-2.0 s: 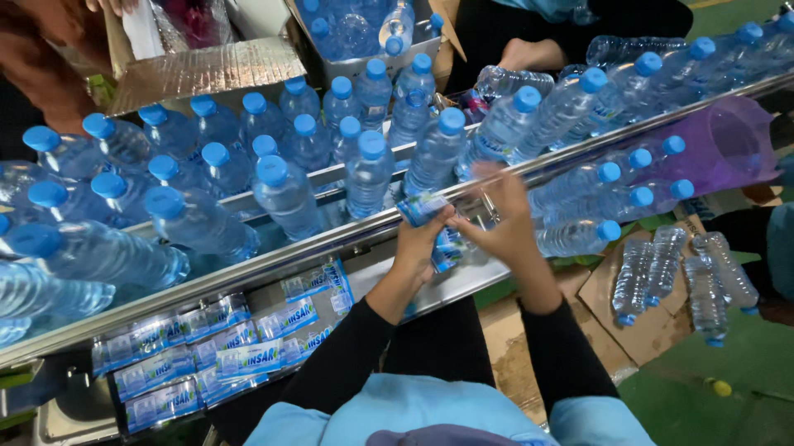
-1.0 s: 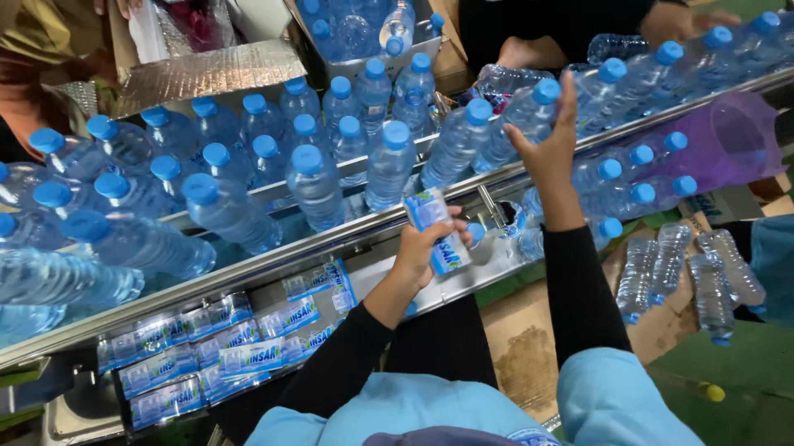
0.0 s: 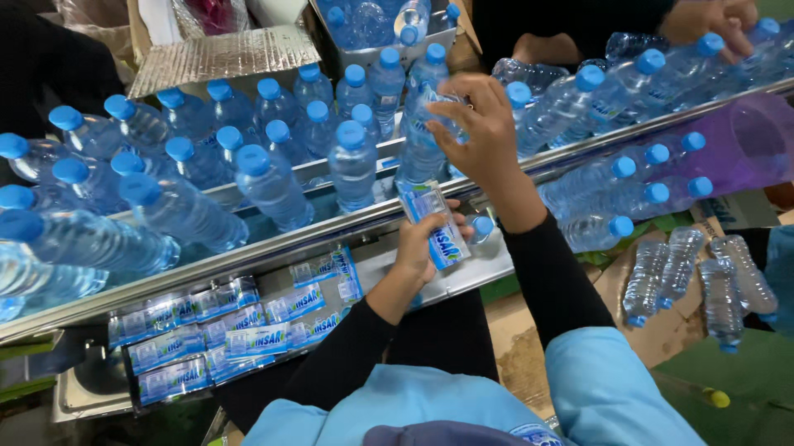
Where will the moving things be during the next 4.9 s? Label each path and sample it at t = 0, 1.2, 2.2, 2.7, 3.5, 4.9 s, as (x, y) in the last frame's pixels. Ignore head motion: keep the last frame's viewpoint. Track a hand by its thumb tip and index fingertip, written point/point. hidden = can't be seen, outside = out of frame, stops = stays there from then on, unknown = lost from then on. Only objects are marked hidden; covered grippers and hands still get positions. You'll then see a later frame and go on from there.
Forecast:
left hand: (449, 217)/(456, 202) (448, 200)/(451, 197) (453, 203)/(453, 201) (439, 189)/(463, 201) (442, 186)/(447, 203) (447, 188)/(467, 199)
right hand: (426, 115)/(427, 105) (452, 149)/(520, 93) (477, 146)/(539, 101) (499, 111)/(508, 116) (463, 191)/(472, 192) (520, 117)/(524, 113)

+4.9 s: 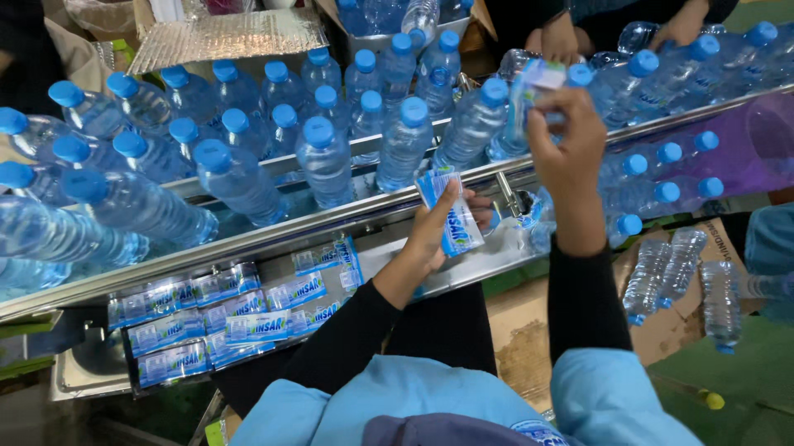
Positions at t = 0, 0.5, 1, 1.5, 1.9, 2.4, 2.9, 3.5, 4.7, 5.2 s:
stack of blue bottle labels: (452, 214) (447, 210) (459, 220) (456, 215) (450, 216) (439, 211) (436, 214) (443, 211) (426, 217) (425, 217)
blue label sleeve: (531, 94) (523, 110) hidden hidden hidden hidden hidden hidden hidden hidden
blue label sleeve: hidden hidden (540, 147) (545, 109) hidden hidden hidden hidden hidden hidden
blue label sleeve: hidden hidden hidden hidden hidden (466, 194) (504, 98) hidden hidden hidden
blue label sleeve: hidden hidden hidden hidden hidden hidden hidden hidden (445, 204) (483, 111)
left hand: (456, 181)/(474, 193) (466, 191)/(470, 189) (457, 183)/(481, 201) (473, 203)/(476, 192) (461, 187)/(468, 197) (445, 185)/(443, 193) (445, 192)/(457, 190) (456, 194)/(463, 188) (435, 188)/(435, 195) (435, 210)/(445, 198)
right hand: (534, 110)/(539, 106) (508, 128)/(577, 66) (560, 137)/(564, 147) (527, 115)/(595, 64) (491, 196)/(499, 192) (473, 195)/(479, 185) (519, 103)/(521, 120) (494, 124)/(584, 74) (451, 201)/(462, 198) (469, 114)/(512, 61)

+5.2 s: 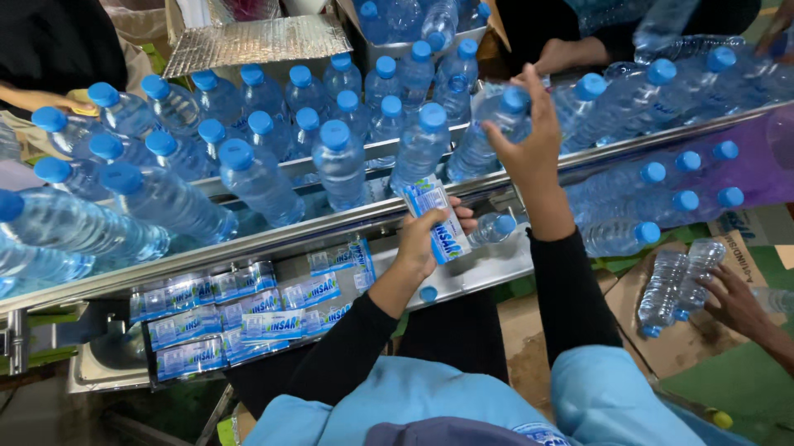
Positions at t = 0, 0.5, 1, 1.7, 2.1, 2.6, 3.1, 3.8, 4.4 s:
stack of blue bottle labels: (438, 221) (450, 226) (446, 222) (454, 224) (452, 229) (454, 228) (449, 230) (395, 238) (406, 236)
blue label sleeve: hidden (475, 198) (525, 98) hidden hidden hidden hidden hidden hidden
blue label sleeve: hidden hidden hidden hidden (515, 168) (523, 126) hidden hidden hidden
left hand: (449, 214)/(459, 203) (452, 199)/(461, 202) (461, 216)/(469, 209) (473, 208)/(477, 205) (446, 191)/(473, 210) (471, 224)/(477, 204) (435, 196)/(459, 216) (405, 216)/(406, 202) (397, 203)/(424, 211)
right hand: (484, 120)/(528, 69) (503, 190)/(511, 184) (529, 106)/(536, 85) (568, 135)/(652, 107) (524, 165)/(536, 156) (502, 134)/(582, 77) (496, 183)/(505, 186) (420, 158)/(464, 92) (461, 162)/(481, 166)

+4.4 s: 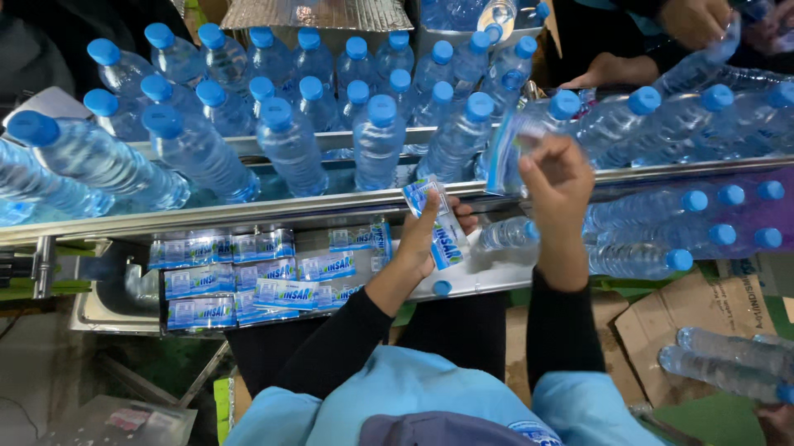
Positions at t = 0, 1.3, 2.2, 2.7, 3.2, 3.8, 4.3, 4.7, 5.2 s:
stack of blue bottle labels: (435, 223) (454, 226) (441, 221) (453, 232) (462, 229) (473, 224) (462, 226) stops
blue label sleeve: hidden hidden (471, 182) (550, 139) (561, 111) hidden hidden hidden hidden
left hand: (433, 188)/(457, 201) (446, 188)/(479, 205) (475, 198)/(456, 187) (469, 205)/(477, 210) (482, 221)/(489, 206) (490, 201)/(486, 205) (467, 195)/(481, 203) (489, 217)/(494, 198) (477, 202)/(472, 202)
right hand: (512, 154)/(532, 162) (544, 112)/(552, 69) (480, 189)/(494, 170) (560, 152)/(564, 157) (570, 107)/(580, 91) (497, 222)/(538, 179) (566, 146)/(576, 152) (550, 120)/(616, 75) (493, 210)/(500, 214)

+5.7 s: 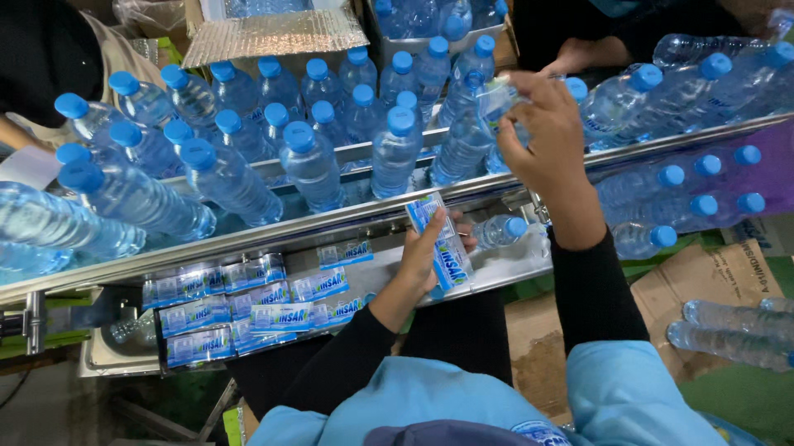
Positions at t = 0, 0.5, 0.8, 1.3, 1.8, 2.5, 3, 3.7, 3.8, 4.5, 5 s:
stack of blue bottle labels: (440, 242) (449, 234) (444, 240) (426, 234) (432, 233) (432, 233) (437, 235) (436, 248) (438, 247) (442, 232) (438, 234)
blue label sleeve: hidden hidden (458, 227) (444, 120) hidden hidden hidden hidden hidden hidden hidden
blue label sleeve: hidden hidden hidden hidden hidden hidden hidden hidden hidden (467, 210) (543, 82)
left hand: (443, 212)/(459, 216) (463, 215)/(470, 207) (448, 208)/(450, 213) (447, 228)/(444, 203) (444, 209)/(440, 205) (442, 224)/(451, 204) (454, 213)/(457, 217) (446, 225)/(460, 224) (449, 232)/(459, 222) (447, 200)/(449, 212) (438, 203)/(458, 209)
right hand: (505, 117)/(510, 124) (500, 148)/(577, 93) (467, 221)/(475, 217) (437, 129)/(461, 81) (452, 217)/(460, 208) (495, 91)/(499, 84) (523, 139)/(598, 103) (477, 98)/(477, 92) (474, 107)/(482, 78) (477, 199)/(488, 203) (542, 98)/(551, 89)

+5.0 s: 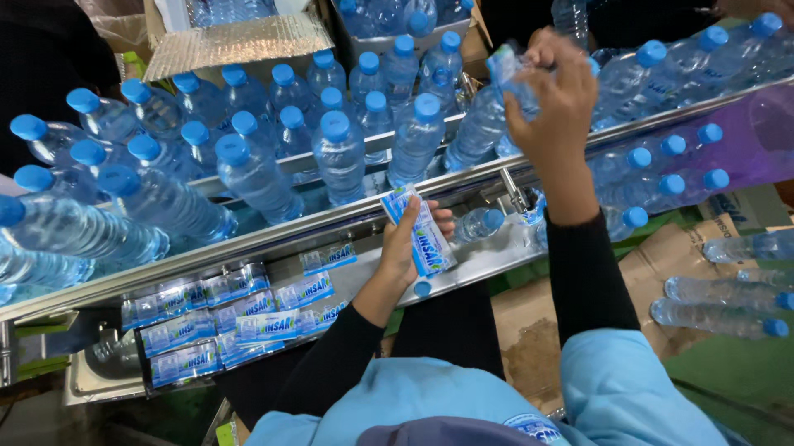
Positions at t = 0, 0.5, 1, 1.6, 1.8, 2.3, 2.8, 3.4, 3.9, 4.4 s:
stack of blue bottle labels: (419, 232) (427, 231) (423, 229) (432, 227) (432, 223) (425, 222) (400, 222) (371, 219) (393, 221) (390, 221)
blue label sleeve: hidden hidden hidden hidden (484, 166) (495, 111) hidden hidden hidden hidden
left hand: (417, 200)/(437, 205) (443, 209)/(442, 206) (427, 203)/(445, 204) (443, 196)/(443, 200) (438, 190)/(453, 201) (443, 213)/(445, 201) (385, 197)/(411, 188) (385, 212)/(380, 190) (397, 199)/(397, 197) (397, 214)/(411, 202)
right hand: (509, 90)/(516, 81) (506, 143)/(566, 108) (455, 104)/(468, 97) (437, 218)/(450, 204) (499, 148)/(502, 154) (476, 117)/(530, 67) (432, 191)/(442, 193) (384, 148)/(419, 80) (406, 210)/(414, 203) (405, 103)/(408, 107)

